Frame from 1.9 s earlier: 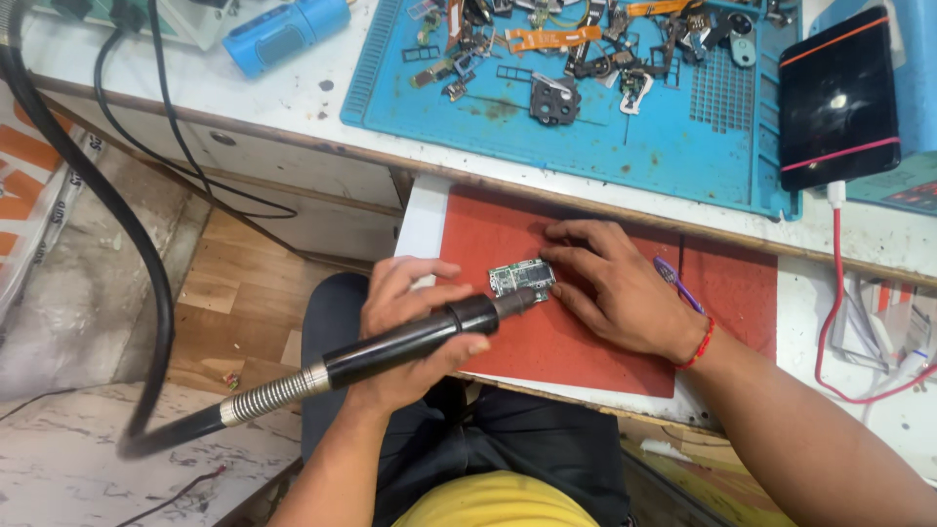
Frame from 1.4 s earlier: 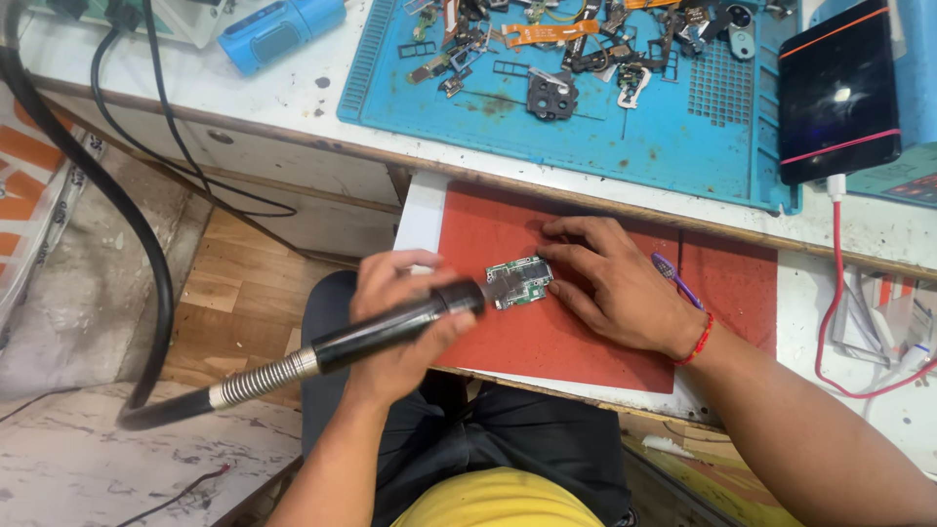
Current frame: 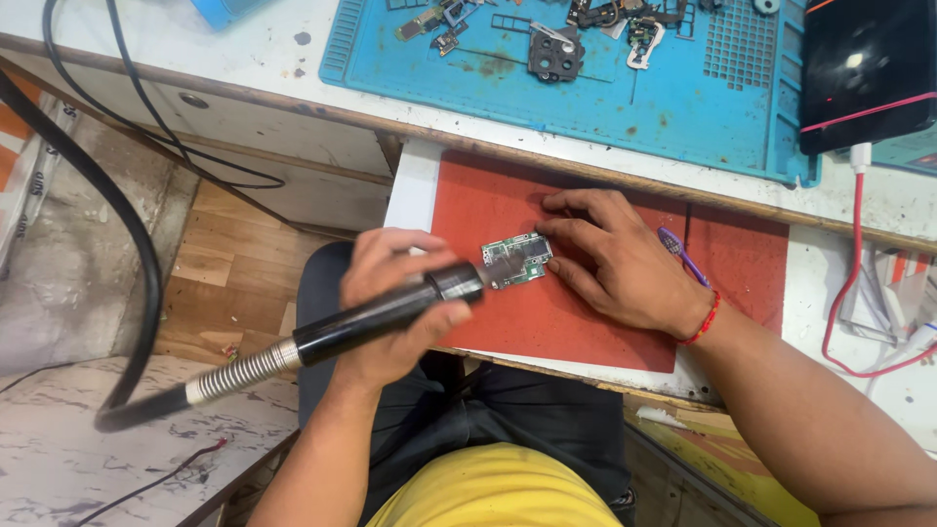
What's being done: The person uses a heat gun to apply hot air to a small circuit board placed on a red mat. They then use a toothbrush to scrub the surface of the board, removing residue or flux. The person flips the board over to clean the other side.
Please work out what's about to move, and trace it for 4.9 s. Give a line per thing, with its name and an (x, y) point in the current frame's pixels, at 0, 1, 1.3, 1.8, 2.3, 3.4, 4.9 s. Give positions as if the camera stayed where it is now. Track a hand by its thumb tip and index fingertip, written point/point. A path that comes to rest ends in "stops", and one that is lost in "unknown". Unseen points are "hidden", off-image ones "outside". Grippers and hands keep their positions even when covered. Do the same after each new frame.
black hot air gun: (392, 312) (385, 303) (390, 317) (390, 326) (390, 319) (361, 297) (395, 296)
left hand: (472, 315)/(450, 261) (460, 283)/(427, 249) (468, 331)/(454, 277) (470, 334)/(450, 282) (466, 322)/(451, 275) (429, 271)/(401, 241) (468, 281)/(457, 251)

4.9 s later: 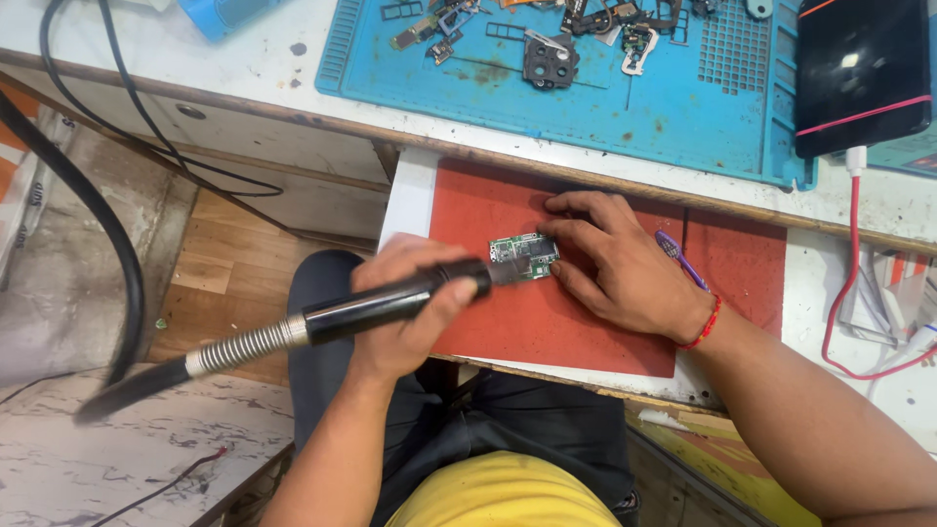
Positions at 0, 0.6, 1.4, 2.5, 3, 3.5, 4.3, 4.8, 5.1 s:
black hot air gun: (398, 302) (405, 306) (387, 292) (390, 311) (389, 301) (387, 294) (398, 303) (392, 297) (387, 319)
left hand: (470, 286)/(459, 256) (478, 293)/(466, 260) (460, 266)/(442, 244) (462, 302)/(454, 274) (464, 287)/(452, 257) (462, 288)/(451, 257) (474, 291)/(460, 260) (467, 276)/(446, 249) (461, 299)/(442, 264)

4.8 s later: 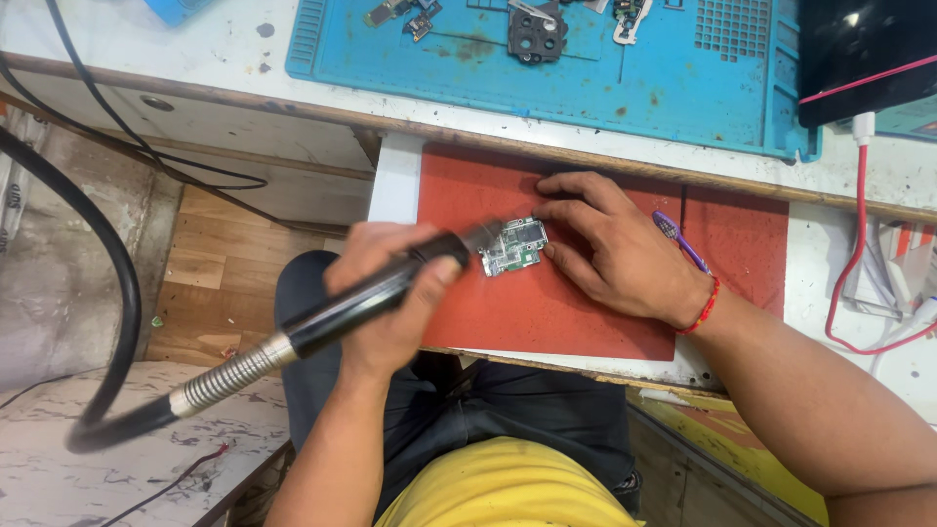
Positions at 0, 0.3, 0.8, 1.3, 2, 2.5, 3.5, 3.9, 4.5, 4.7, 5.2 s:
black hot air gun: (378, 293) (373, 316) (387, 328) (388, 332) (376, 327) (384, 326) (374, 321) (376, 313) (381, 315) (390, 323) (388, 319)
left hand: (455, 268)/(433, 239) (451, 292)/(429, 255) (470, 318)/(455, 277) (468, 322)/(456, 282) (449, 306)/(440, 273) (458, 298)/(438, 271) (448, 294)/(439, 274) (454, 294)/(440, 267) (458, 287)/(435, 257) (473, 313)/(458, 272) (474, 306)/(453, 262)
right hand: (550, 252)/(536, 210) (548, 250)/(540, 209) (549, 251)/(538, 211) (545, 278)/(532, 208) (558, 265)/(537, 211) (562, 267)/(533, 213) (561, 266)/(531, 212) (558, 267)/(527, 214) (555, 267)/(527, 209) (562, 268)/(530, 210) (556, 251)/(533, 209)

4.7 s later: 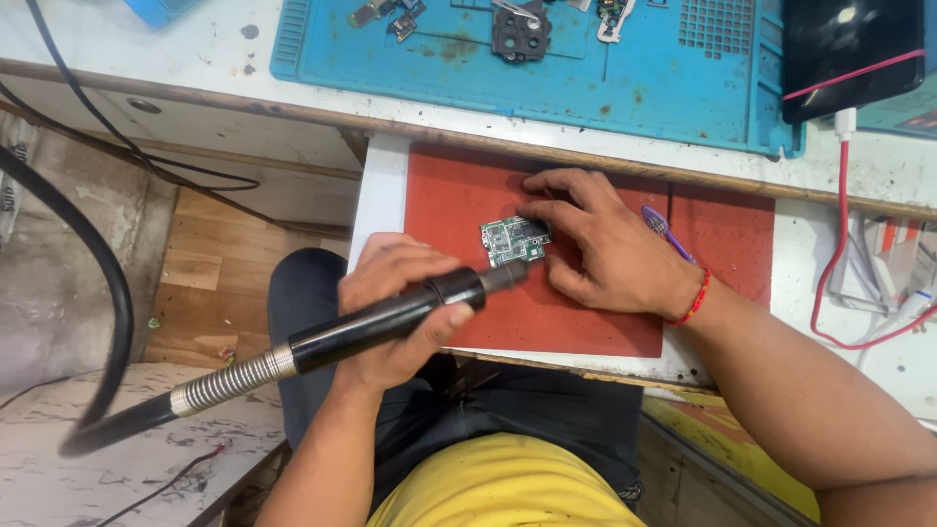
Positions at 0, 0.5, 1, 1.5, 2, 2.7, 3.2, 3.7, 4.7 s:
black hot air gun: (388, 321) (384, 310) (373, 299) (378, 307) (371, 328) (370, 312) (367, 306) (364, 306) (440, 334)
small green circuit board: (515, 240) (511, 237) (511, 240) (501, 239) (508, 237) (520, 236) (517, 234) (515, 239) (536, 265)
left hand: (469, 309)/(454, 269) (471, 302)/(449, 259) (463, 282)/(431, 241) (464, 313)/(450, 265) (462, 322)/(448, 277) (451, 289)/(430, 258) (450, 277)/(423, 250) (452, 285)/(432, 257) (422, 355)/(447, 317)
right hand: (558, 263)/(525, 207) (551, 247)/(528, 205) (548, 245)/(532, 202) (546, 256)/(529, 211) (536, 268)/(517, 208) (548, 265)/(524, 205) (547, 264)/(524, 202) (552, 264)/(522, 209) (540, 340)/(528, 272)

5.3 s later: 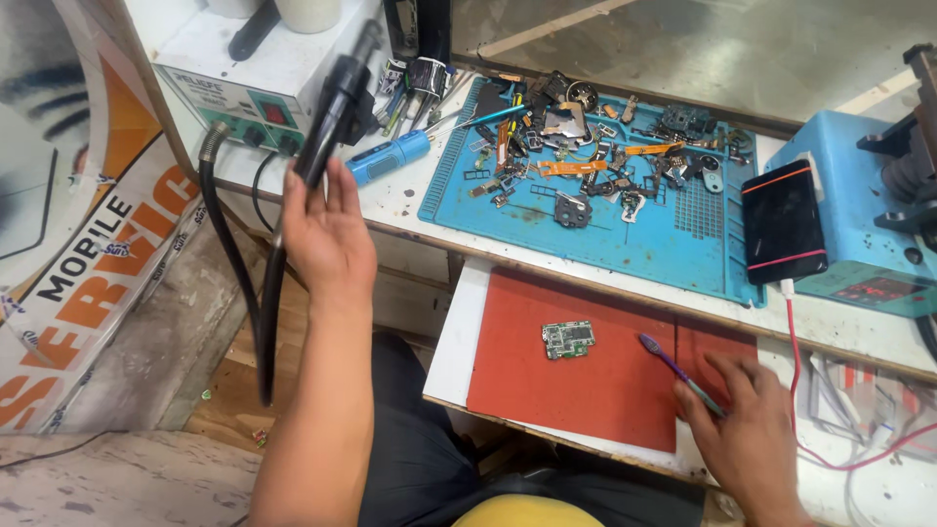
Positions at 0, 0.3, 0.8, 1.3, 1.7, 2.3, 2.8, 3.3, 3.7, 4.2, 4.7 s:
black hot air gun: (335, 110) (322, 68) (341, 131) stops
small green circuit board: (568, 340) (568, 340) (568, 340) (600, 328) (603, 335) (603, 334) (600, 342) (599, 341) (602, 338) stops
purple toothbrush: (688, 382) (703, 361) (729, 355) (615, 359) (607, 359) (603, 338) (599, 375) (622, 347) (603, 367) (609, 369) (599, 355)
left hand: (289, 181)/(299, 161) (286, 129)/(310, 123) (546, 299)/(532, 284) (595, 362)/(573, 317) (584, 362)/(568, 326) (585, 368)/(567, 325) (585, 367)/(563, 328) (585, 372)/(562, 336) (587, 368)/(563, 328) (588, 368)/(567, 311) (581, 362)/(567, 317)
right hand: (683, 390)/(712, 356) (718, 385)/(727, 375) (735, 372)/(730, 341) (632, 393)/(615, 349) (638, 404)/(606, 350) (642, 393)/(612, 336) (639, 427)/(601, 369) (658, 394)/(630, 341) (647, 417)/(612, 367) (652, 416)/(614, 360) (648, 408)/(600, 350)

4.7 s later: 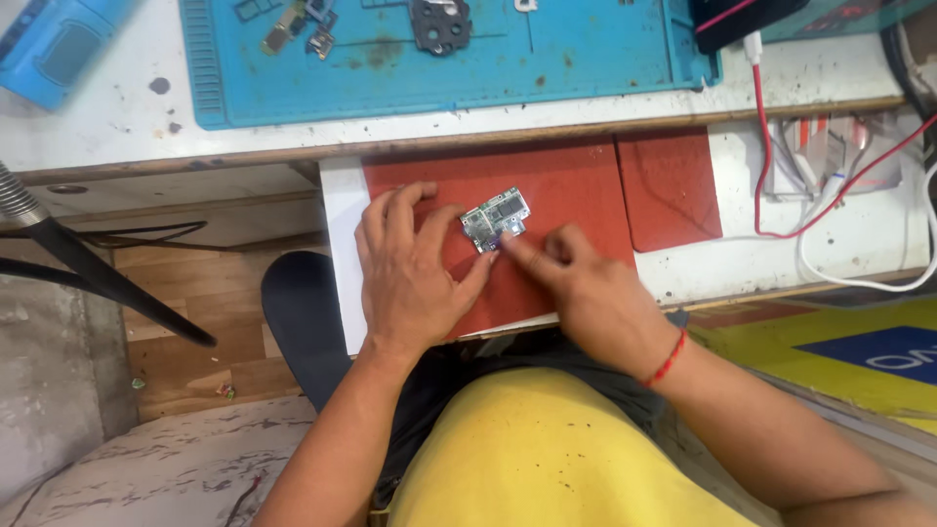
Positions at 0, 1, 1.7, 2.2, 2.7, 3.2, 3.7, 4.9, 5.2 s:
small green circuit board: (495, 220) (493, 215) (472, 225) stops
purple toothbrush: (504, 242) (516, 219) (500, 229) (483, 257) (500, 219) (510, 219) (489, 241) (515, 211) (493, 235)
left hand: (486, 255)/(457, 208) (492, 265)/(461, 210) (472, 273)/(437, 231) (468, 272)/(434, 238) (473, 275)/(441, 239) (473, 275)/(439, 235) (470, 271)/(436, 236) (473, 271)/(441, 241) (463, 266)/(435, 236)
right hand: (568, 283)/(504, 236) (570, 273)/(524, 218) (559, 282)/(506, 226) (544, 290)/(487, 248) (555, 262)/(509, 213) (557, 259)/(518, 208) (546, 285)/(495, 237) (569, 252)/(522, 201) (555, 282)/(502, 233)

